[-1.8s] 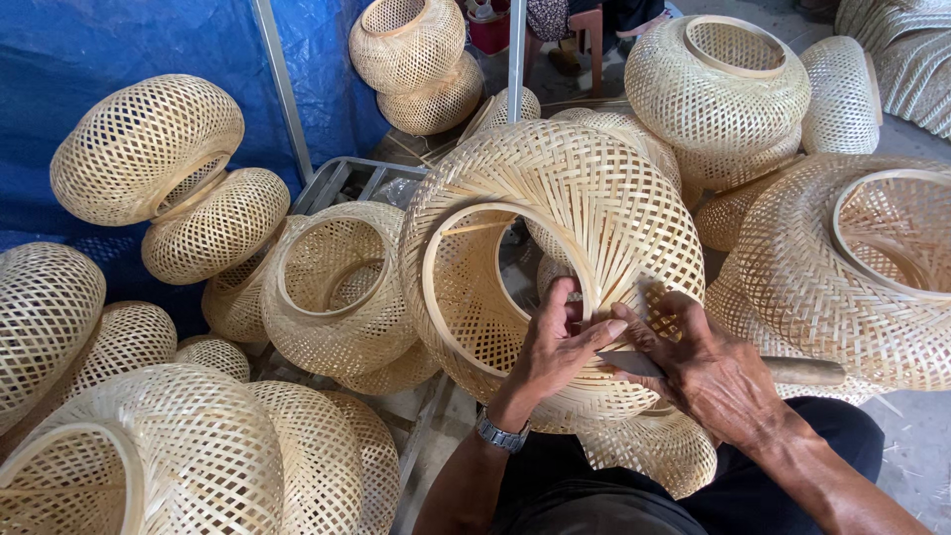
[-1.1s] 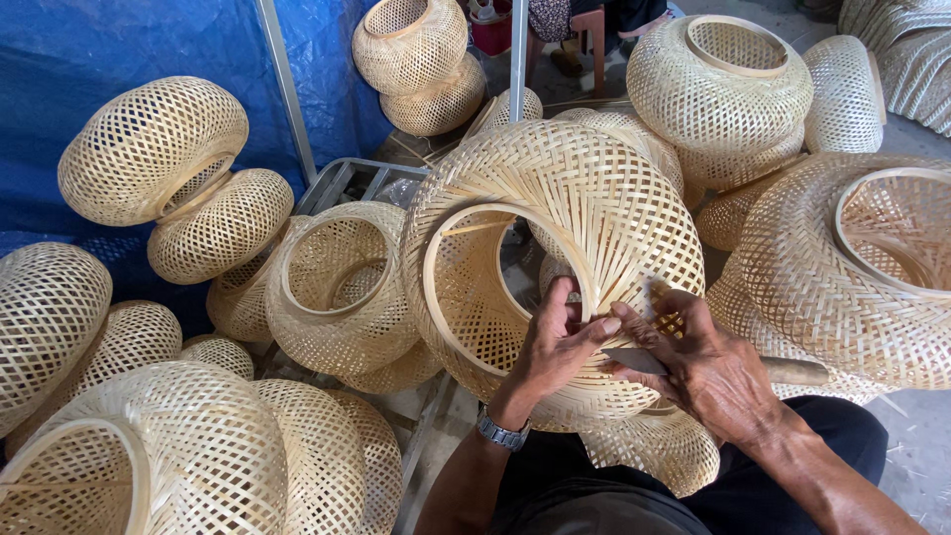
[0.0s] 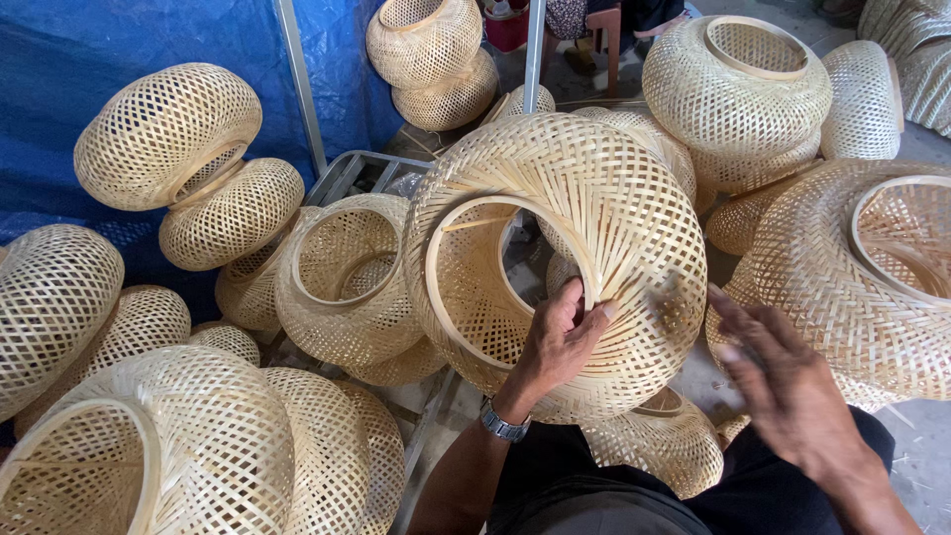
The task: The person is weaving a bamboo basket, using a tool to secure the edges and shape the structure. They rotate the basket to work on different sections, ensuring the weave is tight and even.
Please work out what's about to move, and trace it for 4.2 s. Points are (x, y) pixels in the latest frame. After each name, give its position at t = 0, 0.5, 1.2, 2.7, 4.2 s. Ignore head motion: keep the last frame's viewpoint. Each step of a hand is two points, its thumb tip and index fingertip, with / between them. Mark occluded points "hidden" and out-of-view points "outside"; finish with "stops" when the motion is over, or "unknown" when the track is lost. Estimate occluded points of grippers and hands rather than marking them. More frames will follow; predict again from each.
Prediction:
knife with wooden handle: (738, 423) (747, 462) (746, 375) (799, 294) (771, 283)
left hand: (611, 307)/(611, 291) (613, 303)/(613, 283) (589, 282)/(608, 284) (604, 290)/(618, 294) (611, 306)/(622, 318)
right hand: (722, 354)/(718, 301) (743, 418)/(734, 405) (711, 396)/(648, 328) (731, 318)/(655, 308) (716, 340)/(650, 321)

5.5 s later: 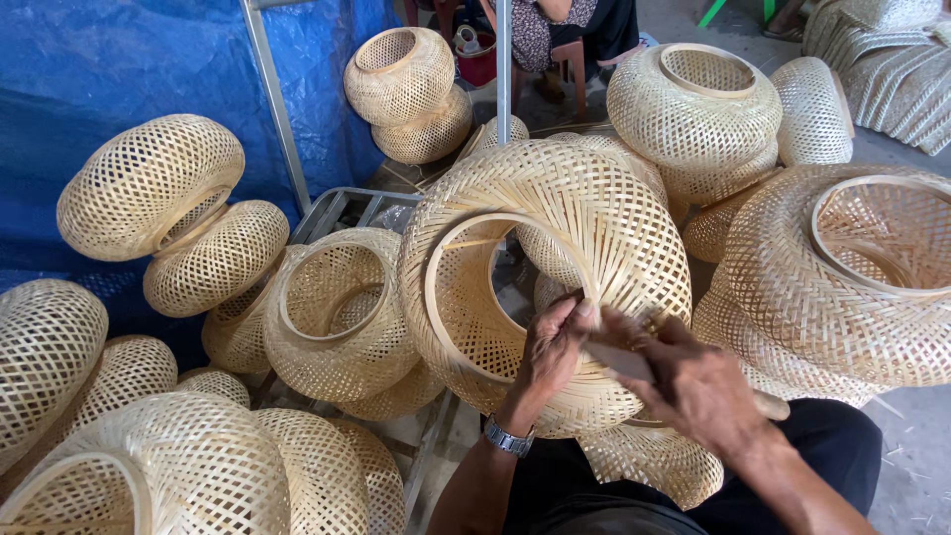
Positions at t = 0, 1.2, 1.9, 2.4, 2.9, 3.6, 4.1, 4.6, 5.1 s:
round woven bamboo basket: (545, 287) (555, 293) (550, 296) (550, 296) (547, 299) (542, 300) (542, 299) (552, 314) (539, 295)
knife with wooden handle: (687, 379) (710, 380) (708, 379) (708, 382) (715, 374) (711, 374) (709, 376) (726, 398) hidden
left hand: (587, 305)/(605, 301) (617, 329)/(612, 320) (623, 338)/(615, 308) (625, 342)/(620, 312) (626, 367)/(617, 301) (625, 346)/(617, 326) (614, 325)/(606, 319) (589, 319)/(591, 306) (585, 302)/(588, 285)
right hand: (623, 379)/(625, 329) (658, 344)/(707, 291) (661, 358)/(703, 295) (659, 360)/(698, 301) (640, 336)/(699, 283) (631, 340)/(693, 284) (631, 350)/(696, 289) (654, 378)/(692, 300) (685, 372)/(718, 317)

